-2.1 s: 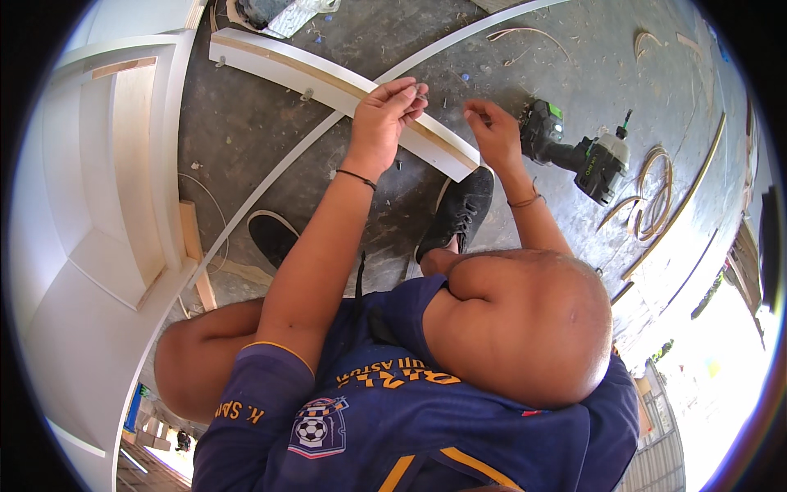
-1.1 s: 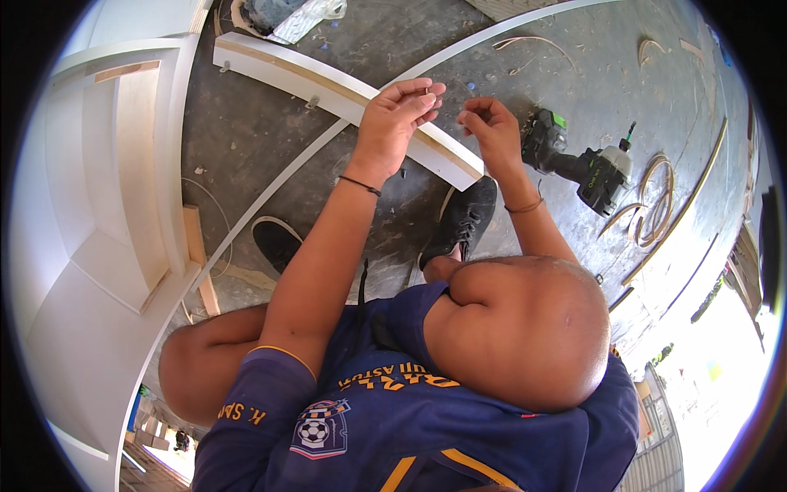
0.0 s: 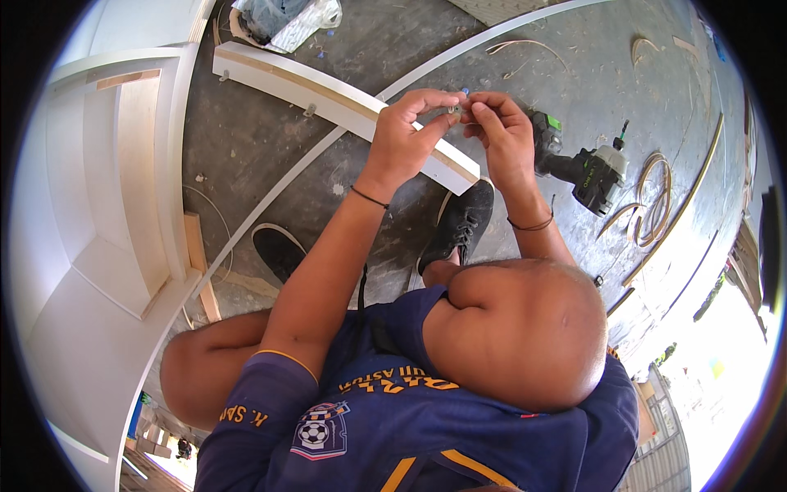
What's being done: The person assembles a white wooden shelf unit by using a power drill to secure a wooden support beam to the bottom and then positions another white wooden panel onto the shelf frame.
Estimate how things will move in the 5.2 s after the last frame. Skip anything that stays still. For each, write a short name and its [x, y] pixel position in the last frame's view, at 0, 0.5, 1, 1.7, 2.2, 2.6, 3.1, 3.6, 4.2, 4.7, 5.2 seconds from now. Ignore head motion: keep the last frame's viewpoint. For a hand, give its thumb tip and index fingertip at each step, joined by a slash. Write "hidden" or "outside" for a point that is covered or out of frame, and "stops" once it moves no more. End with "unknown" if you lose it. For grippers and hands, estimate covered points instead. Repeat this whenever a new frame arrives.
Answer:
small metal bracket: [455, 111] [458, 112] [457, 112] [430, 129] [413, 159] [426, 151] [425, 148] [428, 166] [427, 162] [430, 154] [432, 155]
left hand: [450, 118]/[456, 102] [455, 115]/[458, 100] [450, 119]/[455, 102] [421, 123]/[425, 119] [405, 153]/[413, 151] [418, 150]/[424, 150] [416, 142]/[421, 144] [422, 158]/[425, 158] [423, 155]/[427, 153] [426, 146]/[424, 146] [431, 149]/[426, 146]
right hand: [475, 106]/[468, 99] [460, 118]/[453, 112] [466, 117]/[461, 108] [461, 125]/[464, 118] [457, 147]/[458, 140] [459, 137]/[461, 130] [461, 132]/[461, 125] [463, 143]/[463, 141] [434, 168]/[433, 158] [438, 162]/[441, 158] [437, 166]/[439, 160]

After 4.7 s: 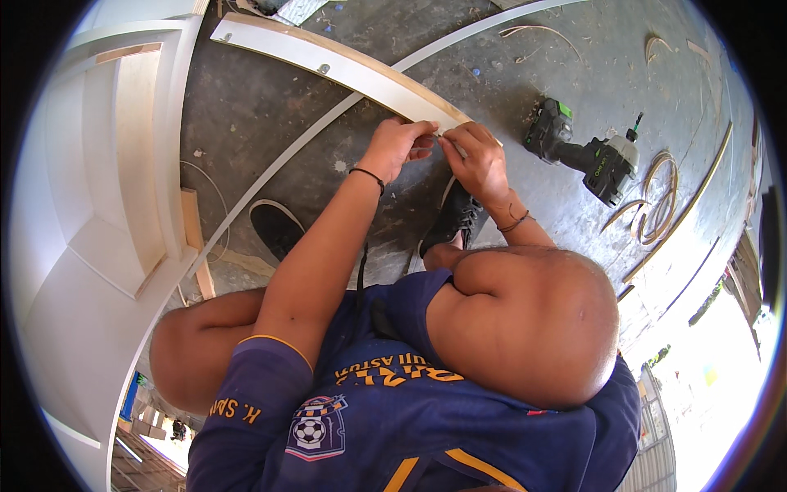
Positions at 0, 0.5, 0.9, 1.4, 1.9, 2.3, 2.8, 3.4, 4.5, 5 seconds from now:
left hand: [434, 125]/[432, 125] [439, 129]/[434, 125] [426, 128]/[411, 112] [422, 140]/[432, 114] [419, 129]/[428, 123] [417, 136]/[435, 135] stops

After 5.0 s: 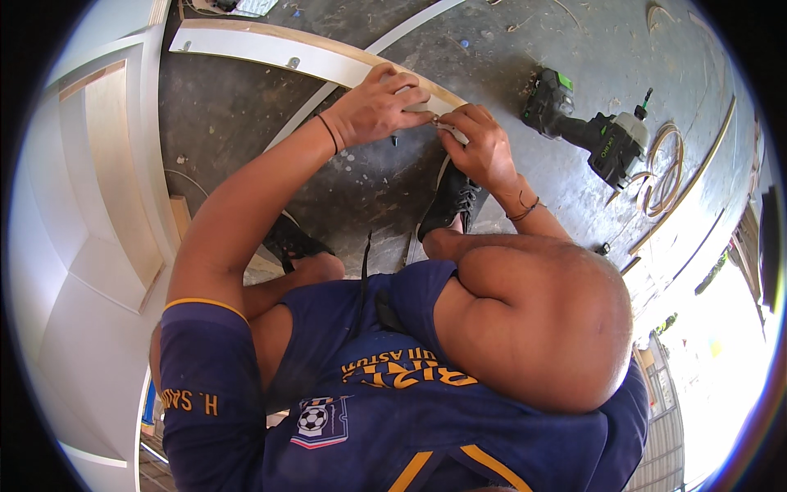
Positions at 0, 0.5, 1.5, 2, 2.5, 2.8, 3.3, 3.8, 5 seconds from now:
white wooden support beam: [330, 59] [333, 65] [341, 71] [341, 72] [342, 79] [336, 74] [345, 71] [352, 78] [355, 90]
small metal bracket: [435, 119] [435, 119] [432, 120] [430, 122] [435, 120] [445, 112] [447, 107] [444, 122] [443, 132]
left hand: [406, 120]/[429, 117] [407, 120]/[428, 118] [406, 121]/[426, 119] [406, 124]/[424, 119] [413, 125]/[431, 118] [420, 116]/[440, 109] [423, 111]/[442, 106] [418, 125]/[438, 121] [419, 131]/[436, 131]
right hand: [445, 132]/[444, 123] [470, 148]/[463, 136] [641, 48]/[635, 41] [613, 4]/outside outside outside outside [631, 79]/[621, 69] [650, 81]/[643, 71]

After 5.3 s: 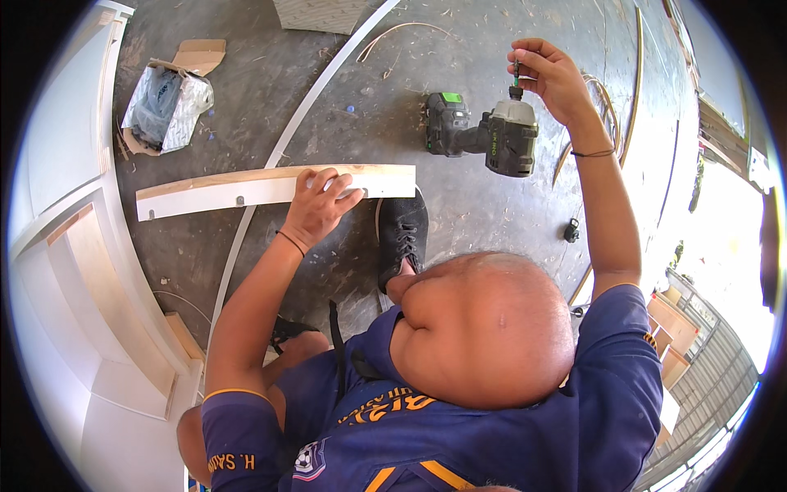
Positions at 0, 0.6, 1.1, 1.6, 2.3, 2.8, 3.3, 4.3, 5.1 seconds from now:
black and green cordless drill: [486, 134] [486, 134] [486, 134] [486, 134] [486, 134] [506, 143] [450, 196] [423, 184] [412, 189]
small screw: [516, 59] [519, 53] [519, 53] [519, 53] [519, 53] [482, 50] [362, 196] [351, 199] hidden
right hand: [521, 51]/[512, 46] [401, 195]/[390, 185] [382, 200]/[373, 191] [382, 199]/[373, 193] [470, 154]/[496, 129] [490, 138]/[501, 111] [456, 215]/[446, 189] [433, 198]/[433, 185] [424, 201]/[427, 192]

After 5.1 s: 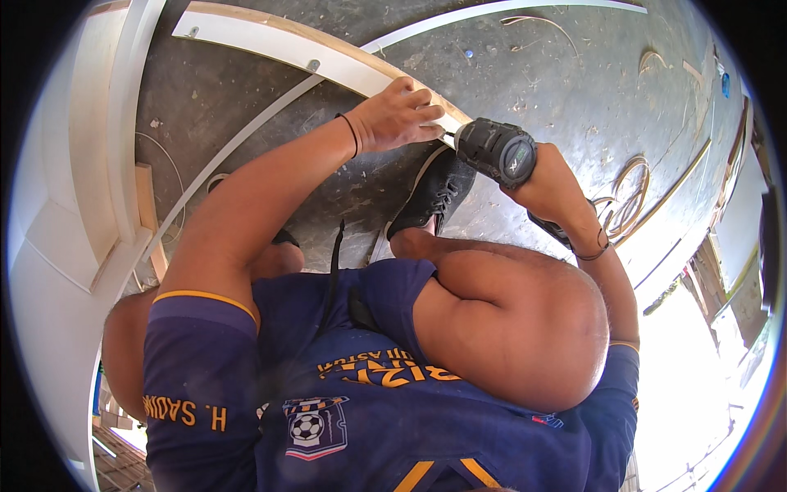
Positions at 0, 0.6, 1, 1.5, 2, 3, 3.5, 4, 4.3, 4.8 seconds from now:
black and green cordless drill: [502, 160] [501, 157] [500, 157] [498, 154] [498, 151] [496, 148] [497, 151] [510, 169] [535, 167] [534, 172]
left hand: [419, 130]/[436, 131] [420, 131]/[436, 132] [422, 132]/[436, 132] [424, 130]/[437, 132] [425, 131]/[435, 131] [428, 130]/[437, 131] [423, 131]/[436, 131] [433, 142]/[453, 118] [444, 133]/[455, 116] [445, 129]/[458, 106]
right hand: [505, 176]/[508, 170] [506, 173]/[508, 166] [504, 172]/[506, 164] [505, 168]/[506, 159] [505, 166]/[505, 157] [504, 161]/[504, 153] [501, 170]/[501, 158] [503, 186]/[499, 156] [524, 172]/[524, 145] [522, 173]/[524, 145]

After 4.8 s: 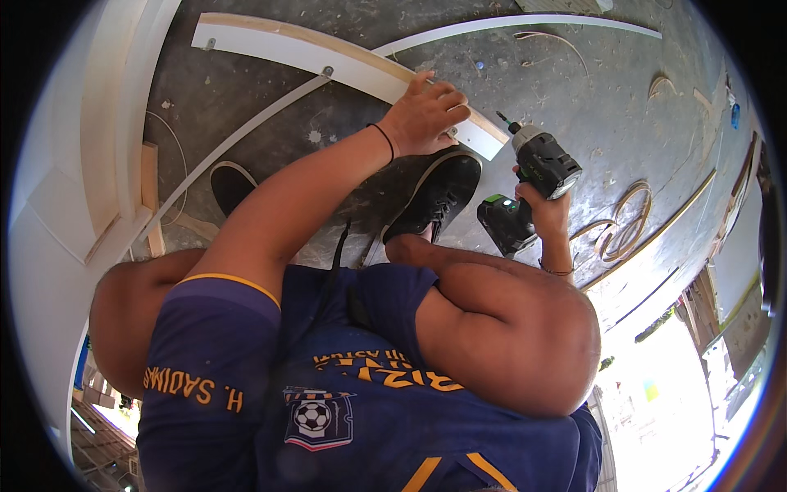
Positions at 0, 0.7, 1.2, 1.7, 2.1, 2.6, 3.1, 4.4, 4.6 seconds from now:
black and green cordless drill: [534, 187] [540, 190] [540, 193] [560, 187] [558, 196] [554, 202] [551, 201] [521, 56] outside
left hand: [450, 138]/[464, 116] [452, 139]/[467, 106] [449, 138]/[464, 104] [454, 142]/[465, 102] stops
right hand: [522, 188]/[526, 160] [529, 190]/[534, 165] [528, 193]/[535, 171] [551, 184]/[565, 163] [549, 191]/[563, 170] [546, 192]/[563, 175] [543, 193]/[558, 177] [504, 61]/[521, 36] outside

